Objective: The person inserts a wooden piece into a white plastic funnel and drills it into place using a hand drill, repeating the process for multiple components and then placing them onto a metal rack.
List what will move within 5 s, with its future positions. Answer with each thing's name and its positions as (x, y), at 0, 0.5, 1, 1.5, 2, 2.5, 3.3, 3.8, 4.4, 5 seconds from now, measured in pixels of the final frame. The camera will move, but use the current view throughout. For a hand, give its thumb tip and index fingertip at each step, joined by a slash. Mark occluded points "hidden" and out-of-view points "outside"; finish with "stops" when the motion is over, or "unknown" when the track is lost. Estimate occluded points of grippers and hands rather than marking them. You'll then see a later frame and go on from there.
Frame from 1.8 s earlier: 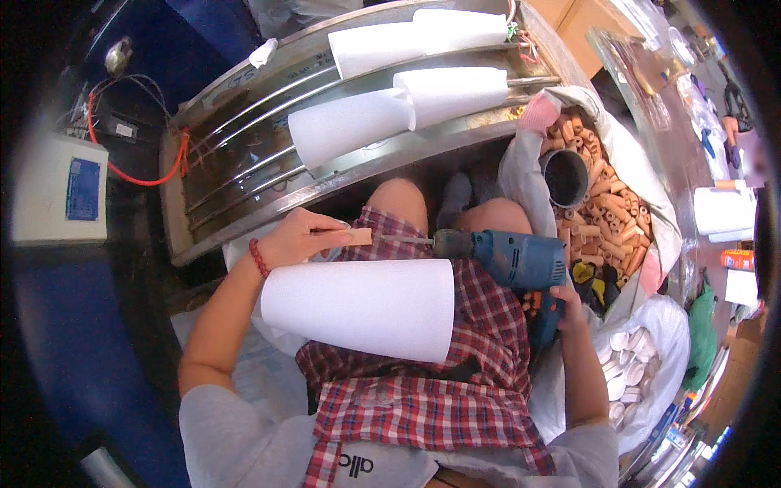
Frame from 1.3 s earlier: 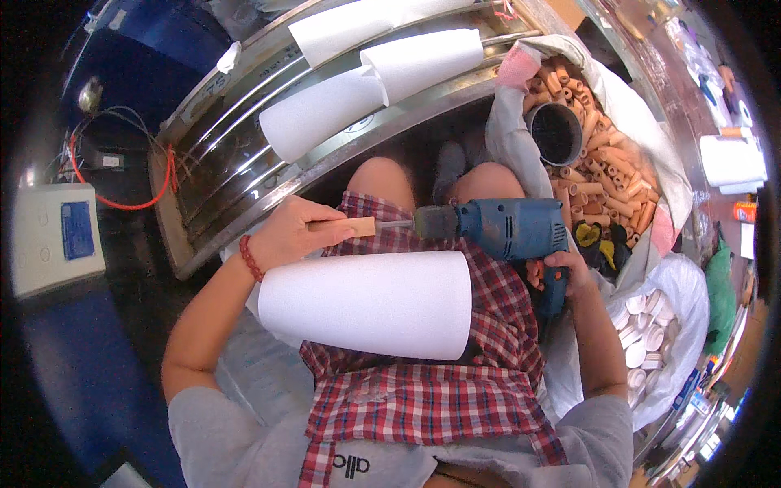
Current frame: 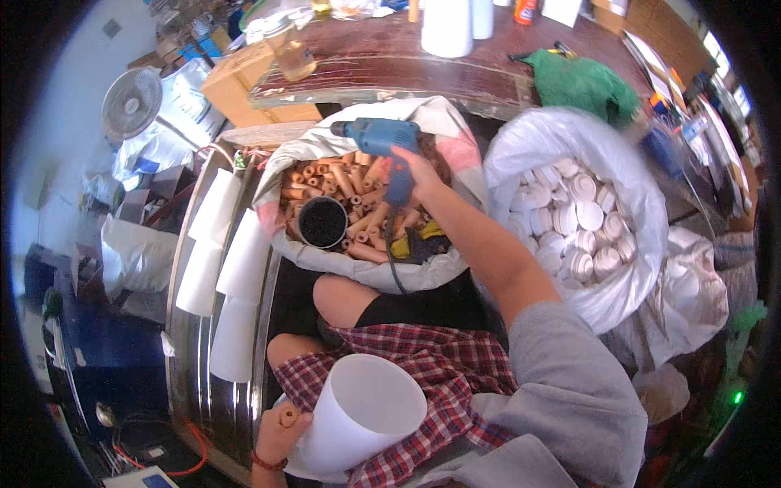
blue electric drill: (387, 139) (377, 157) stops
white plastic pitcher: (358, 412) (325, 385) (241, 344) (241, 345) (227, 375) (218, 398) (219, 391) (216, 396) (199, 297) (415, 33)
round white lid: hidden hidden (578, 187) (295, 305) (240, 350) (242, 356) (240, 345) hidden hidden hidden
wooden handle piece: (288, 417) (255, 400) (249, 400) (248, 416) (237, 443) (239, 449) (236, 458) (238, 462) (239, 361) (438, 45)
left hand: (311, 416)/(297, 426) (269, 391)/(270, 397) (249, 385)/(250, 374) (266, 374)/(270, 372) (258, 398)/(261, 399) (258, 402)/(260, 400) (251, 411)/(250, 408) (255, 410)/(251, 412) (243, 352)/(237, 328) (283, 470)/(271, 475)
right hand: (395, 148)/(391, 156) (571, 204)/(579, 184) (573, 202)/(583, 169) (304, 314)/(284, 274) (260, 372)/(228, 330) (270, 351)/(240, 372) (241, 388)/(202, 338) (268, 360)/(245, 325) (293, 272)/(283, 274) (430, 25)/(441, 28)

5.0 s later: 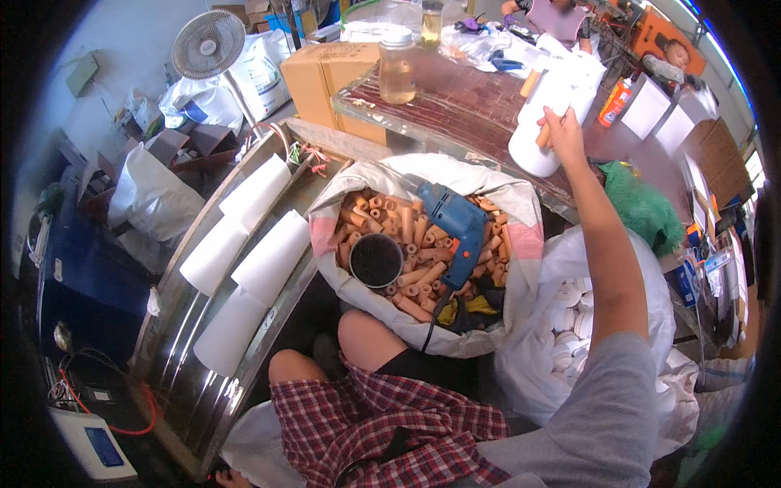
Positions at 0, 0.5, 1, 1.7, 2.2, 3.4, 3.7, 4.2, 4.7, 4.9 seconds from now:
white plastic pitcher: (549, 124) (562, 102) stops
white plastic pitcher: hidden hidden outside outside outside outside (213, 452) (191, 401) (180, 393) (180, 393)
wooden handle piece: (545, 133) hidden hidden (543, 94) stops
left hand: (228, 466)/(214, 466) outside (315, 486)/(304, 475) outside outside (267, 475)/(284, 462) (197, 476)/(203, 459) (175, 411)/(189, 413) (171, 401)/(180, 407) (172, 389)/(173, 392)
right hand: (544, 109)/(550, 115) (544, 130)/(550, 114) (515, 198)/(508, 182) (376, 318)/(358, 302) (303, 440)/(271, 434) outside (280, 459)/(251, 452) (298, 430)/(286, 429) stops

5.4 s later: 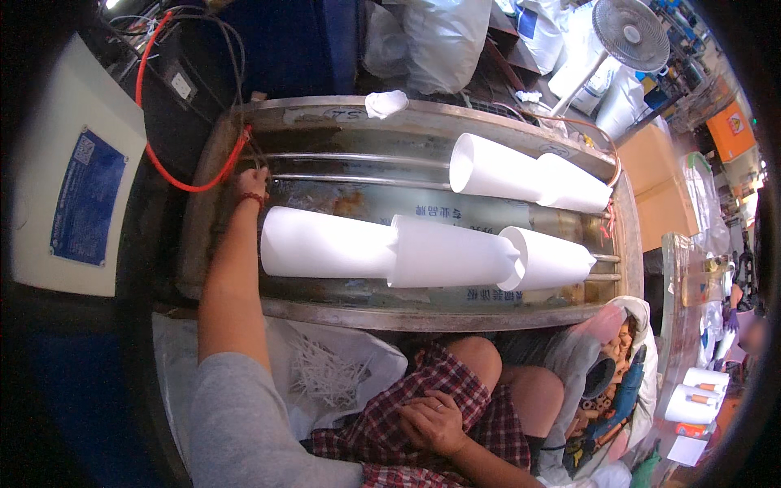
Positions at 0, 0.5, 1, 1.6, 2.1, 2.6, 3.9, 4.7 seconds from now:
thin gray hose: (256, 154) (269, 194) hidden hidden hidden hidden hidden hidden
left hand: (265, 170)/(262, 175) (250, 219)/(244, 214) (255, 179)/(253, 178) (557, 219)/(559, 189) (513, 116)/(516, 92) (380, 107)/(373, 103) (379, 106)/(373, 101) (537, 106)/(589, 171)
right hand: (406, 421)/(401, 407) (405, 419)/(401, 408) (398, 420)/(395, 404) (378, 430)/(375, 418) (384, 426)/(377, 413) (393, 421)/(379, 398) (414, 414)/(406, 397) (406, 406)/(395, 394)

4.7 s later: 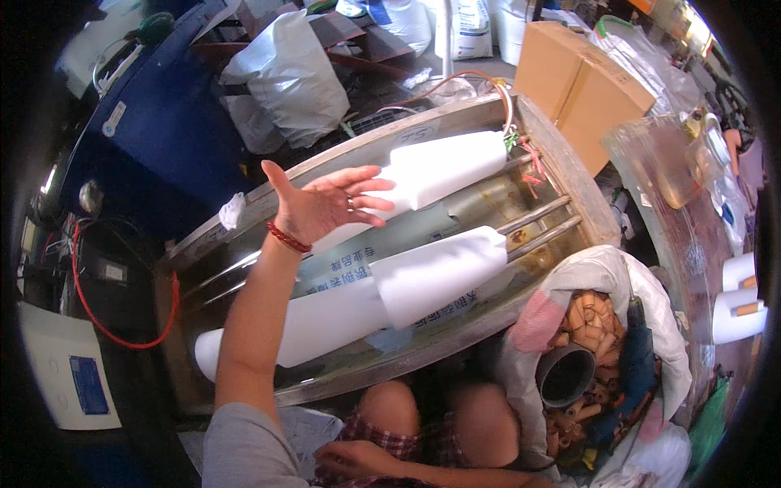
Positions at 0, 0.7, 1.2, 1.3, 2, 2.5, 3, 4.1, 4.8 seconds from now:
white plastic pitcher: (449, 166) (447, 162) (287, 230) (278, 232) (222, 237) (188, 273) (288, 335) (263, 431) (334, 438)
white plastic pitcher: (356, 217) (356, 217) (200, 274) (200, 286) stops
yellow and black glove: (580, 460) (580, 460) (580, 460) (580, 460) (580, 460) (601, 457) (622, 453) (223, 389) outside
left hand: (254, 171)/(376, 171) (425, 194)/(404, 149) (351, 239)/(346, 191) (357, 246)/(358, 211) (239, 214)/(218, 200) (125, 282)/(154, 272) (239, 357)/(232, 329) (289, 460)/(240, 446) (265, 469)/(278, 432)
right hand: (326, 464)/(318, 455) (314, 472)/(312, 471) (303, 469)/(293, 467) (308, 467)/(298, 465) (321, 448)/(317, 439) (570, 444)/(582, 428) (639, 444)/(637, 434) (228, 382)/(236, 362) outside

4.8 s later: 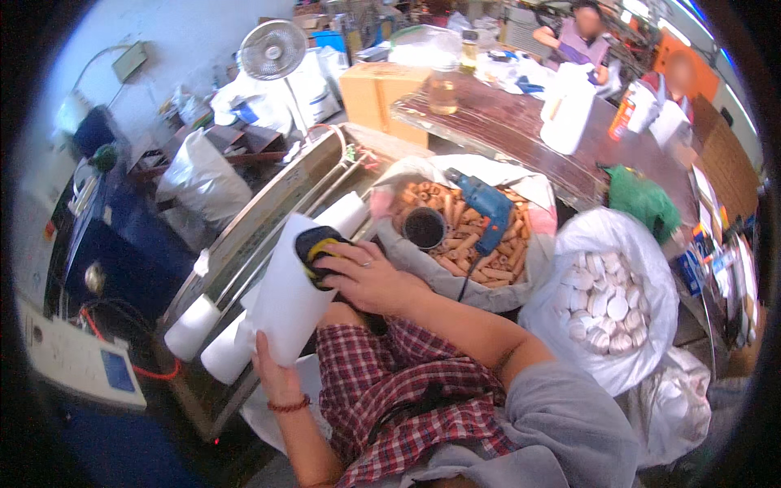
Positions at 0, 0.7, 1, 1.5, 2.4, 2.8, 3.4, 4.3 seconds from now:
white plastic pitcher: (290, 290) (356, 358) (362, 351) (373, 359) (383, 364) (387, 367) (373, 372) (369, 369)
yellow and black glove: (321, 254) (501, 270) stops
wooden handle piece: hidden hidden (447, 199) (372, 263) (335, 346) (331, 353) (331, 341) hidden
left hand: (257, 335)/(263, 320) (313, 374)/(287, 357) (315, 362)/(295, 348) (319, 353)/(306, 349) (326, 363)/(310, 354) (331, 367)/(314, 357) (322, 359)/(318, 356) (410, 236)/(409, 231)
right hand: (345, 292)/(332, 286) (452, 213)/(459, 211) (441, 203)/(450, 201) (368, 277)/(366, 262) (340, 356)/(340, 342) (339, 363)/(336, 344) (415, 258)/(409, 249) (500, 210)/(492, 217)

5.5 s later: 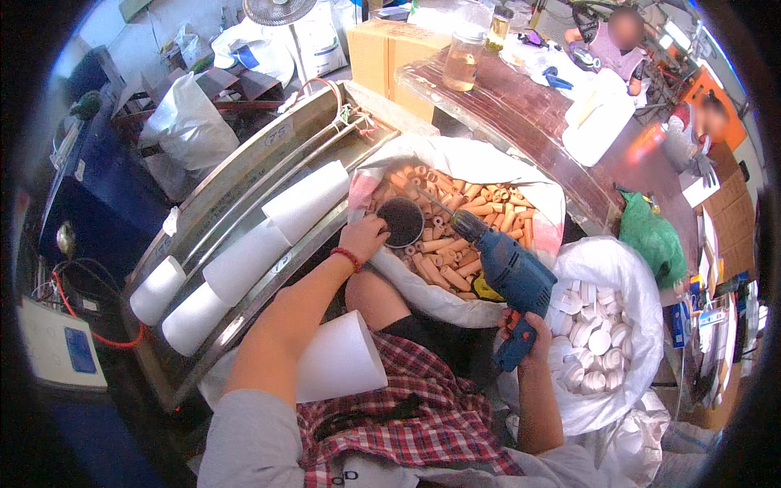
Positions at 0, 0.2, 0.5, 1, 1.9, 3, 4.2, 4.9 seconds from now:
blue electric drill: (516, 273) (524, 272) (513, 274) (399, 294) (391, 298) (394, 301) (390, 305) (389, 308)
white plastic pitcher: (333, 360) (333, 360) (333, 360) (333, 360) (333, 360) (323, 385) (315, 397) (317, 400)
wooden handle piece: hidden hidden hidden (292, 340) (292, 340) (272, 355) (274, 345) (270, 360)
left hand: (388, 238)/(383, 233) (384, 246)/(379, 240) (379, 233)/(379, 227) (260, 297)/(267, 296) (269, 315)/(275, 313) (276, 359)/(279, 355) (276, 350)/(277, 345) (282, 373)/(276, 353)
right hand: (532, 314)/(513, 307) (536, 317)/(518, 307) (528, 316)/(511, 306) (433, 313)/(420, 307) (428, 312)/(418, 308) (435, 312)/(422, 306) (435, 312)/(420, 306) (444, 320)/(428, 310)

